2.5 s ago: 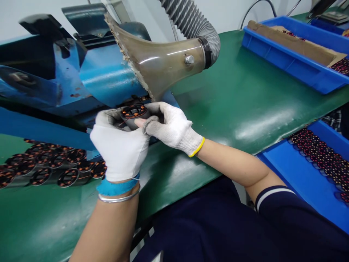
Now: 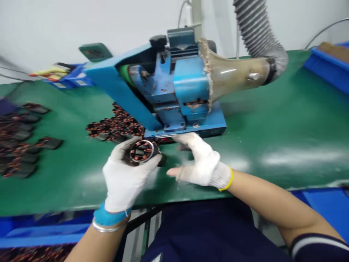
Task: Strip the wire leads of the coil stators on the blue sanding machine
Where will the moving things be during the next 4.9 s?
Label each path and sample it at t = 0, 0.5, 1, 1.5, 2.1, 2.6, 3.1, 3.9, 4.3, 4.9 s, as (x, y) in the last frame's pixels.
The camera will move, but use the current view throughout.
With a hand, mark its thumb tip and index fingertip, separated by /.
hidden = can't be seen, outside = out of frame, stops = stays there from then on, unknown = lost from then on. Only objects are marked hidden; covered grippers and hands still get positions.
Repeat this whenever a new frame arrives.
copper-wound coil stator: (143, 152) (192, 114) (193, 113) (195, 114) (188, 127) (189, 132) (192, 122) (194, 114) (193, 123) (188, 113)
right hand: (163, 179)/(166, 142) (176, 129)/(186, 109) (175, 119)/(188, 109) (179, 123)/(191, 108) (193, 125)/(190, 122) (194, 114)/(203, 116) (175, 135)/(187, 117) (173, 125)/(182, 110) (178, 129)/(188, 115) (176, 116)/(187, 109)

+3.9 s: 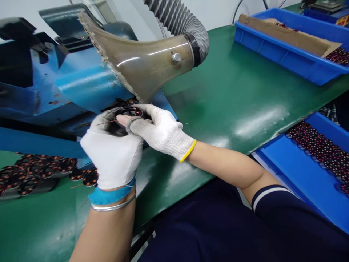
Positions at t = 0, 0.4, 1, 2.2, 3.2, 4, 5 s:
copper-wound coil stator: (128, 116) (98, 130) (89, 120) (97, 133) (104, 124) (100, 122) outside
left hand: (138, 120)/(131, 109) (142, 126)/(127, 117) (133, 116)/(118, 117) (142, 140)/(122, 125) (143, 126)/(109, 123) (140, 118)/(106, 119) outside
right hand: (96, 141)/(113, 117) (109, 143)/(124, 120) (94, 128)/(118, 114) (152, 111)/(141, 109) (111, 151)/(120, 121) (111, 142)/(124, 117) (126, 171)/(120, 152)

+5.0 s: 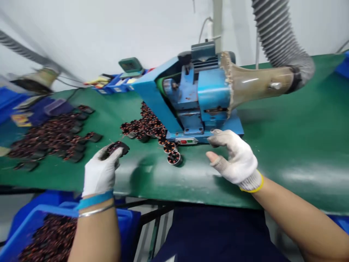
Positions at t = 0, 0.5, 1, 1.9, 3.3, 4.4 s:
copper-wound coil stator: (117, 149) (38, 166) (38, 166) hidden hidden hidden
copper-wound coil stator: hidden (117, 136) (151, 133) (229, 127) (211, 135) (222, 133)
right hand: (200, 158)/(204, 144) (205, 152)/(204, 145) (193, 165)/(193, 142) (193, 139)/(209, 115) (202, 146)/(203, 128) (192, 140)/(205, 124)

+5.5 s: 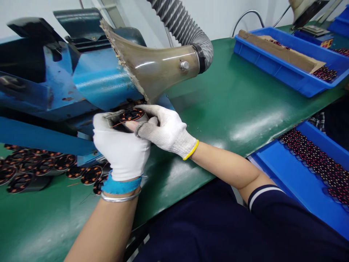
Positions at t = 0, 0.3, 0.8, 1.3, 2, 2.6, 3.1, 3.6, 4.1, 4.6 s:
copper-wound coil stator: (133, 117) (133, 118) (137, 140) (131, 129) (135, 119) (87, 182) outside outside hidden hidden
copper-wound coil stator: hidden hidden hidden hidden hidden outside outside outside (121, 157) (144, 128)
left hand: (152, 118)/(123, 114) (153, 120)/(126, 115) (155, 133)/(126, 130) (149, 129)/(123, 124) (143, 121)/(129, 120) (69, 190)/(86, 166) outside outside (131, 169)/(119, 146) (158, 138)/(142, 121)
right hand: (116, 131)/(127, 111) (112, 134)/(127, 110) (138, 113)/(150, 120) (107, 147)/(123, 123) (105, 128)/(126, 115) (129, 173)/(123, 138) (126, 153)/(129, 142) (142, 146)/(134, 141) (138, 182)/(111, 134) (129, 150)/(137, 116)

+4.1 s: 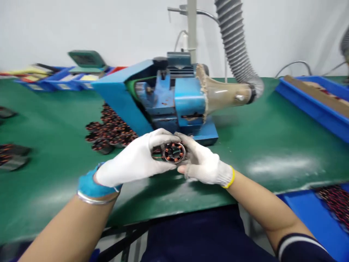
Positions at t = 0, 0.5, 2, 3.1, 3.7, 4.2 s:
copper-wound coil stator: (174, 152) (191, 135) (188, 138) (187, 141) (196, 146) (192, 132)
left hand: (173, 164)/(170, 142) (199, 146)/(189, 129) (196, 145)/(185, 128) (196, 143)/(182, 131) (200, 148)/(189, 139) (193, 139)/(186, 126)
right hand: (173, 177)/(168, 132) (172, 148)/(185, 123) (187, 152)/(182, 130) (181, 132)/(189, 135) (193, 121)/(200, 130) (176, 136)/(187, 130)

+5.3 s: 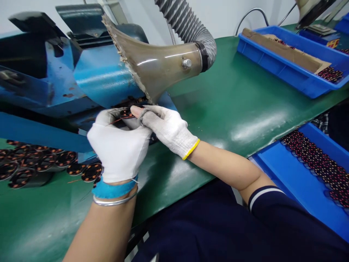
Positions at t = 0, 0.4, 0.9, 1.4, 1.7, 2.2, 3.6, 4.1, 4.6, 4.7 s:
copper-wound coil stator: (130, 116) (135, 116) (139, 117) (141, 131) (135, 132) (132, 120) (23, 184) hidden hidden hidden
copper-wound coil stator: (28, 179) (28, 179) (28, 179) (28, 179) (28, 179) (28, 179) (28, 179) (28, 179) (55, 174) (116, 167)
left hand: (140, 114)/(133, 114) (147, 117)/(138, 113) (150, 125)/(142, 111) (156, 130)/(137, 119) (156, 130)/(127, 119) (145, 120)/(125, 113) (12, 184)/(29, 179) (61, 177)/(29, 183) (64, 174)/(48, 164) (117, 174)/(98, 157)
right hand: (113, 112)/(129, 115) (112, 117)/(133, 114) (113, 125)/(136, 113) (143, 118)/(159, 126) (126, 133)/(146, 123) (107, 130)/(123, 116) (130, 147)/(131, 134) (139, 148)/(133, 140) (130, 174)/(118, 156) (126, 191)/(112, 148)

